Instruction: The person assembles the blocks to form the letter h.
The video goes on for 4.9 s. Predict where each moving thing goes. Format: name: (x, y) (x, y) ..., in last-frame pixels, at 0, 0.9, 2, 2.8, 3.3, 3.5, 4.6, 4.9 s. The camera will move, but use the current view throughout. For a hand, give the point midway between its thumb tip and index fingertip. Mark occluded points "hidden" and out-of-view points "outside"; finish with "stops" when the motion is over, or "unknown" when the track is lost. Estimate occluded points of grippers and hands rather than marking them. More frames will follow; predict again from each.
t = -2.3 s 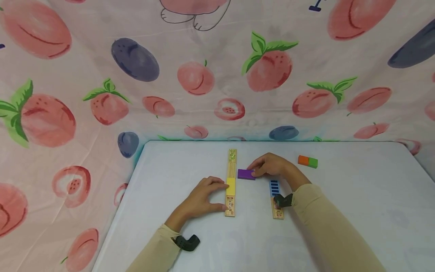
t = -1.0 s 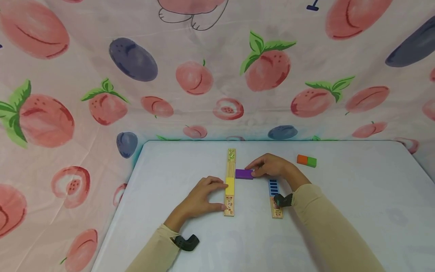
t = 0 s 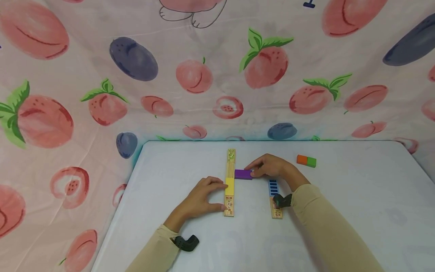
right hand: (249, 172) (249, 173) (249, 172) (248, 171) (254, 165) (264, 158) (287, 166) (287, 167)

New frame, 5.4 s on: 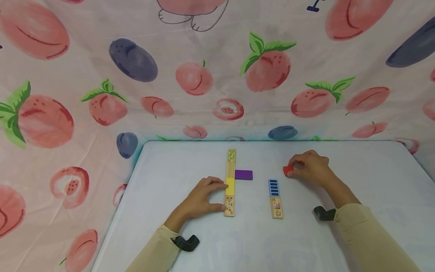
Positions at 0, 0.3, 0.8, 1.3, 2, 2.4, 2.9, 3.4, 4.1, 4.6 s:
red square block: (288, 171) (289, 171) (282, 169) (272, 167) (264, 172) (263, 174) stops
right hand: (289, 171) (289, 171) (283, 167) (273, 164) (264, 168) stops

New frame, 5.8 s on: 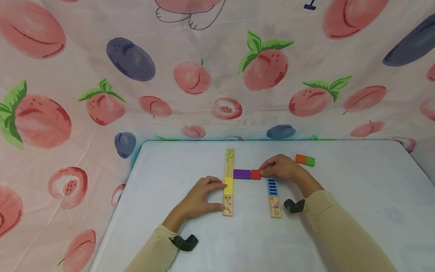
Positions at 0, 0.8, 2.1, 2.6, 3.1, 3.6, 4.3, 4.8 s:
right hand: (260, 172) (260, 172) (259, 172) (260, 172) (260, 172) (260, 172) (262, 168) (273, 161)

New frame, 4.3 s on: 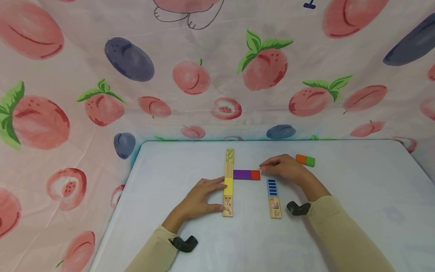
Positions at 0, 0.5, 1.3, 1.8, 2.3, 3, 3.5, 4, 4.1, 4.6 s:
right hand: (262, 168) (273, 161) (301, 155) (304, 157) (303, 159) (302, 160) (303, 163) (302, 163) (303, 162) (307, 161)

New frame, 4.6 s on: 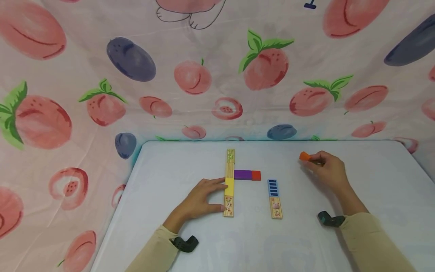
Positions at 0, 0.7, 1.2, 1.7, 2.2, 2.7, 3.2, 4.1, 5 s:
orange square block: (305, 157) (290, 162) (280, 167) (274, 169) (270, 171) (268, 173) stops
right hand: (307, 161) (290, 161) (281, 165) (275, 168) (272, 169) stops

